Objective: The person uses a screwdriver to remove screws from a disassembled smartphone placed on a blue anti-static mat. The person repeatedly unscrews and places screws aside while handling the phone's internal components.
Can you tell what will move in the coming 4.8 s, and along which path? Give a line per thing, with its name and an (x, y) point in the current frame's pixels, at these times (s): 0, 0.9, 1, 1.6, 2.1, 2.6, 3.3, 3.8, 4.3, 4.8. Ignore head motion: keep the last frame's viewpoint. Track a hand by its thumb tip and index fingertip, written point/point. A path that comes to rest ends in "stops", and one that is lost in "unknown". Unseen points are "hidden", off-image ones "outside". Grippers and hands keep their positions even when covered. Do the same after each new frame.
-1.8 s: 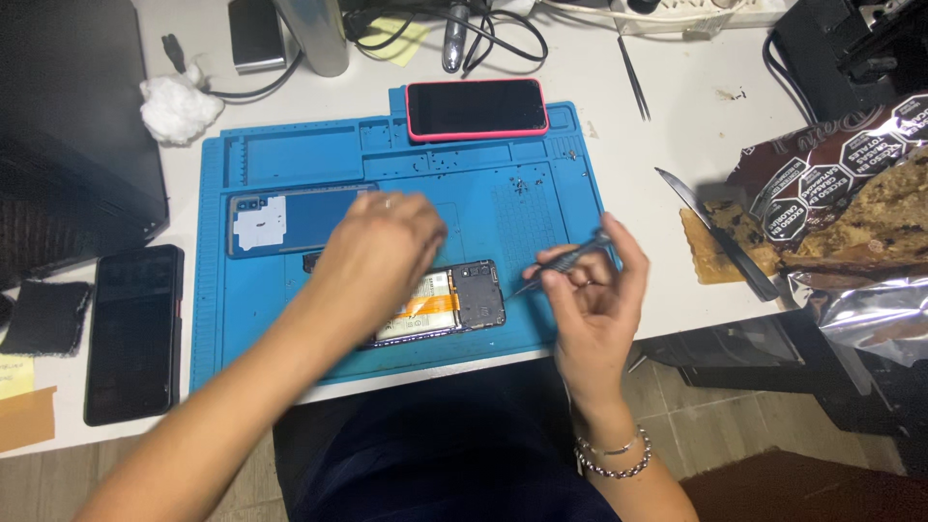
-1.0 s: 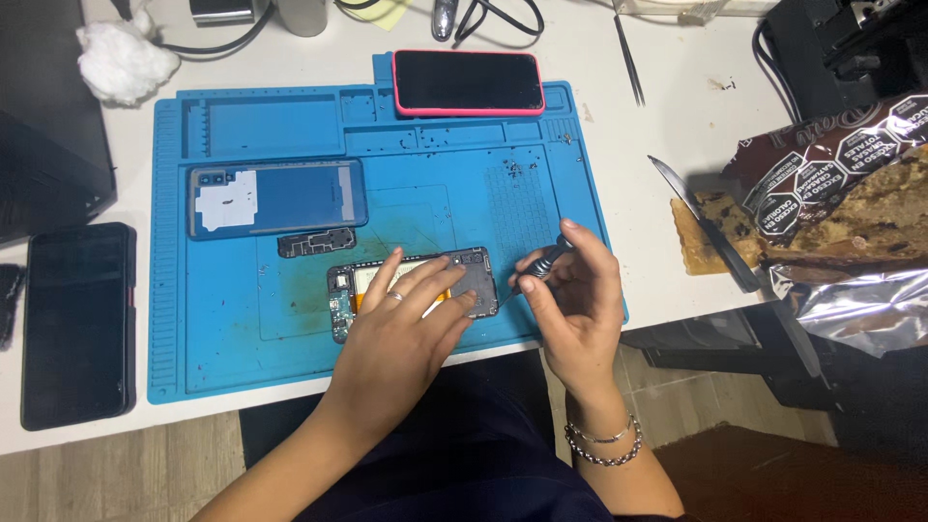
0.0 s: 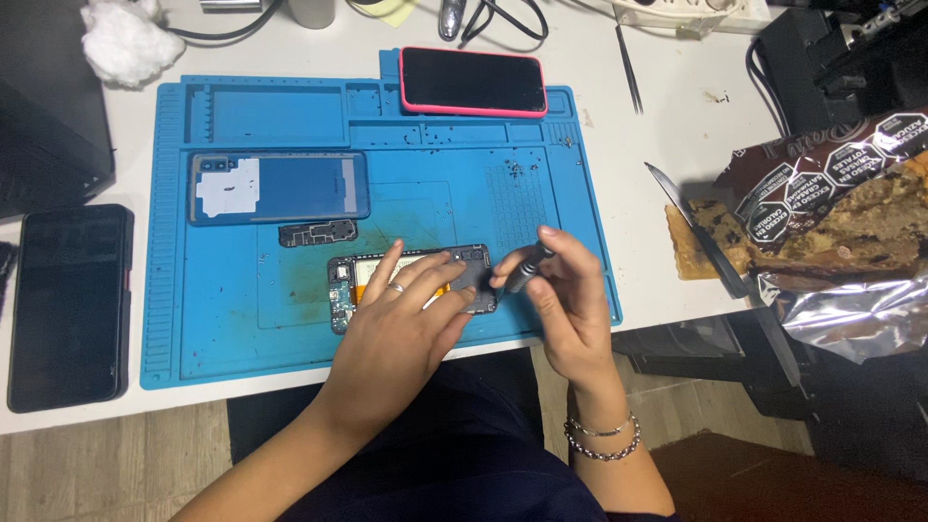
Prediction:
precision screwdriver: (523, 270) (529, 268) (529, 272) (534, 276) (541, 269) (580, 264) (600, 263) stops
left hand: (467, 316)/(473, 296) (465, 320)/(474, 297) (465, 320)/(474, 297) (466, 320)/(475, 297) (467, 318)/(476, 295) (480, 312)/(490, 306) (488, 330)/(489, 315) (444, 229)/(449, 230) (429, 195)/(431, 200) (429, 191)/(430, 199)
right hand: (530, 281)/(537, 229) (524, 282)/(545, 228) (528, 290)/(546, 231) (519, 289)/(555, 236) (526, 280)/(569, 226) (563, 272)/(630, 225) (584, 268)/(655, 229) stops

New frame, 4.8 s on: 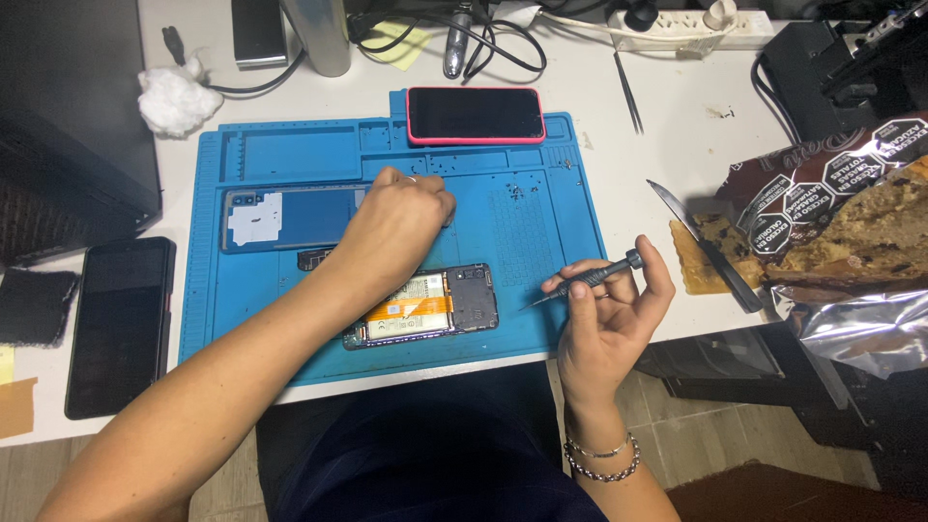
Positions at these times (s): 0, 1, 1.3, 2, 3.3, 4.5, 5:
precision screwdriver: (592, 277) (583, 277) (584, 278) (574, 279) (554, 282) stops
left hand: (434, 215)/(435, 222) (472, 334)/(484, 244) (472, 335)/(486, 236) (473, 337)/(484, 232) (472, 336)/(457, 228) (466, 335)/(455, 239) (466, 334)/(457, 243)
right hand: (577, 281)/(646, 241) (571, 280)/(640, 241) (571, 280)/(639, 241) (557, 286)/(623, 241) (540, 289)/(598, 243) stops

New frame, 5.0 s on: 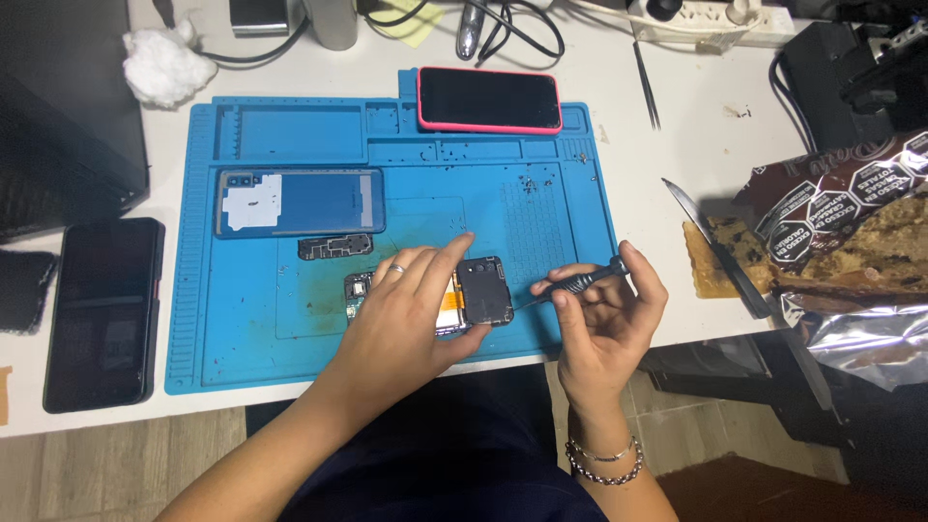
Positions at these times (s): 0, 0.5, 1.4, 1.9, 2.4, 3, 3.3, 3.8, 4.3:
precision screwdriver: (577, 283) (623, 288) (610, 284) (599, 281) (580, 281) stops
square black motherboard cover: (484, 291) (495, 224) (510, 225) stops
narrow black speaker cover: (335, 246) (335, 246) (335, 246) (335, 246) (335, 246) (334, 250) (334, 257) (295, 304) (338, 300)
left hand: (476, 335)/(472, 239) (487, 264)/(495, 182) (413, 350)/(417, 267) (412, 351)/(405, 242) (217, 297)/(222, 272) (317, 260)/(284, 247) (309, 260)/(292, 255) (272, 309)/(271, 299) (331, 332)/(344, 323)
right hand: (560, 289)/(628, 247) (606, 289)/(696, 264) (594, 289)/(671, 257) (586, 287)/(657, 254) (570, 285)/(632, 249) (560, 285)/(623, 246) stops

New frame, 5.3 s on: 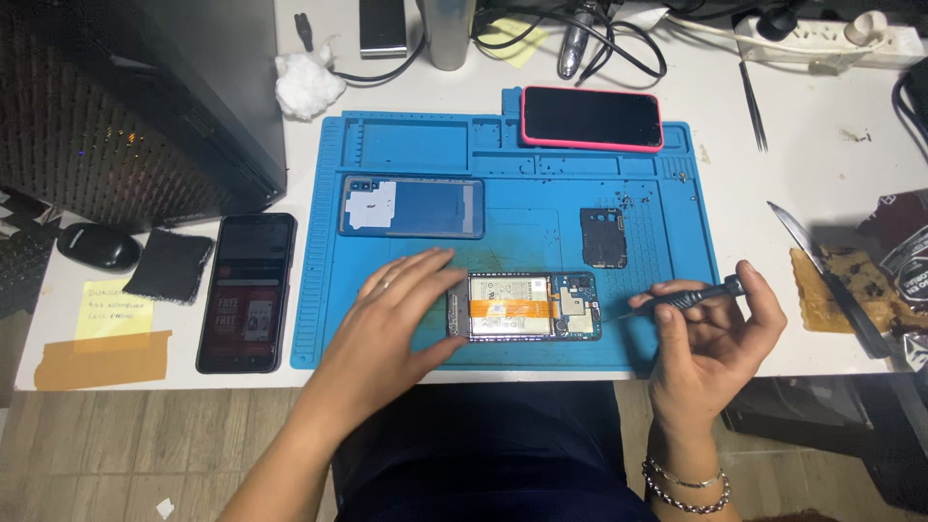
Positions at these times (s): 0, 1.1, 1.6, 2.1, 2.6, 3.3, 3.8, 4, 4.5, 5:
precision screwdriver: (680, 300) (682, 300) (683, 303) (681, 303) (681, 305) (683, 303) (682, 303) (681, 302) (677, 298) (657, 278)
left hand: (463, 340)/(465, 277) (460, 352)/(466, 298) (471, 363)/(463, 299) (374, 316)/(339, 256) (325, 290)/(274, 256) (391, 293)/(399, 261) (400, 277)/(401, 270) (404, 276)/(398, 272) (423, 280)/(424, 278) (447, 275)/(445, 279)
right hand: (667, 301)/(742, 270) (667, 303)/(742, 273) (666, 305)/(738, 273) (664, 306)/(741, 274) (665, 308)/(738, 276) (664, 307)/(741, 276) (664, 307)/(737, 275) (664, 307)/(739, 275) (659, 304)/(732, 268) (640, 289)/(707, 241)

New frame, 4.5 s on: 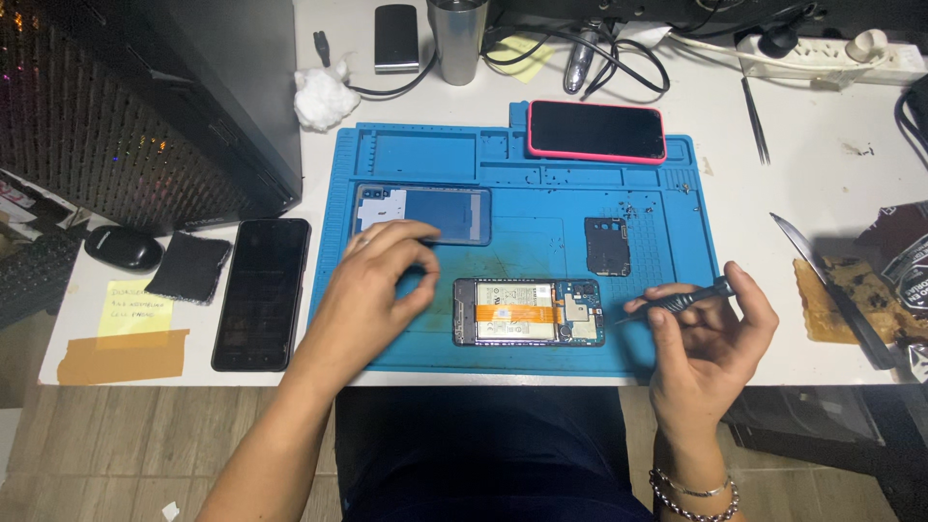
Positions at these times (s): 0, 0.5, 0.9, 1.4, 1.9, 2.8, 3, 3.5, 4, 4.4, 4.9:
precision screwdriver: (676, 302) (656, 282) (657, 282) (654, 279) (493, 222) (492, 231) (490, 231) (486, 234) (461, 236) stops
left hand: (429, 282)/(431, 280) (453, 279)/(451, 282) (455, 281)/(451, 284) (454, 301)/(452, 270) (469, 347)/(449, 286) (463, 344)/(454, 301) stops
right hand: (659, 308)/(729, 272) (640, 293)/(704, 246) (640, 293)/(703, 247) (638, 291)/(699, 244) (471, 241)/(508, 187) (475, 244)/(521, 203) (474, 245)/(517, 204) (470, 248)/(514, 203) (466, 250)/(471, 209) (464, 241)/(468, 201) (456, 249)/(484, 197)

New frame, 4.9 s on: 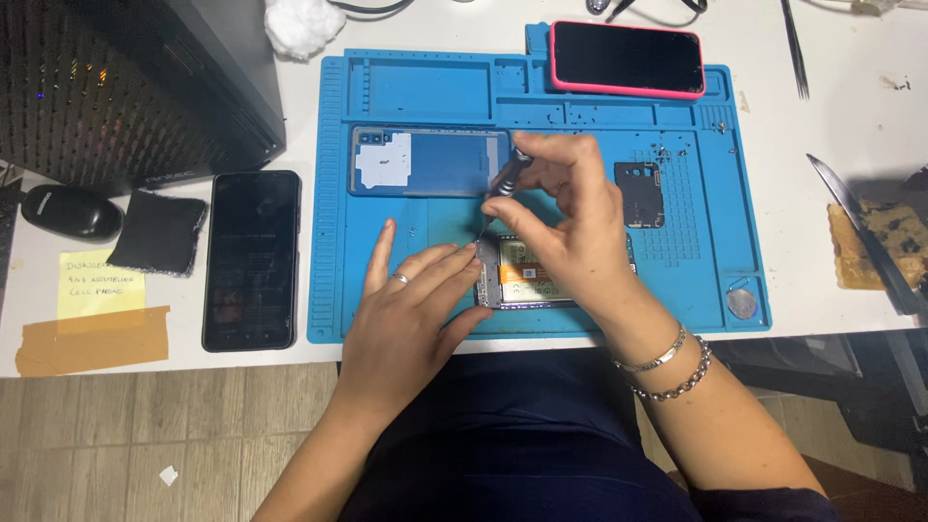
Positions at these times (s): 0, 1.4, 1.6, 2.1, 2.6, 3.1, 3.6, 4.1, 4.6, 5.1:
precision screwdriver: (503, 188) (495, 188) (495, 186) (494, 185) (492, 187) (494, 186) (492, 195) (493, 187) (498, 182) (482, 216)
right hand: (488, 206)/(523, 142) (503, 202)/(501, 153) (489, 203)/(503, 139) (505, 197)/(499, 142) (488, 209)/(497, 144) (497, 200)/(496, 142) (485, 215)/(492, 158) (490, 208)/(497, 149) (493, 206)/(504, 143) (492, 228)/(476, 183)

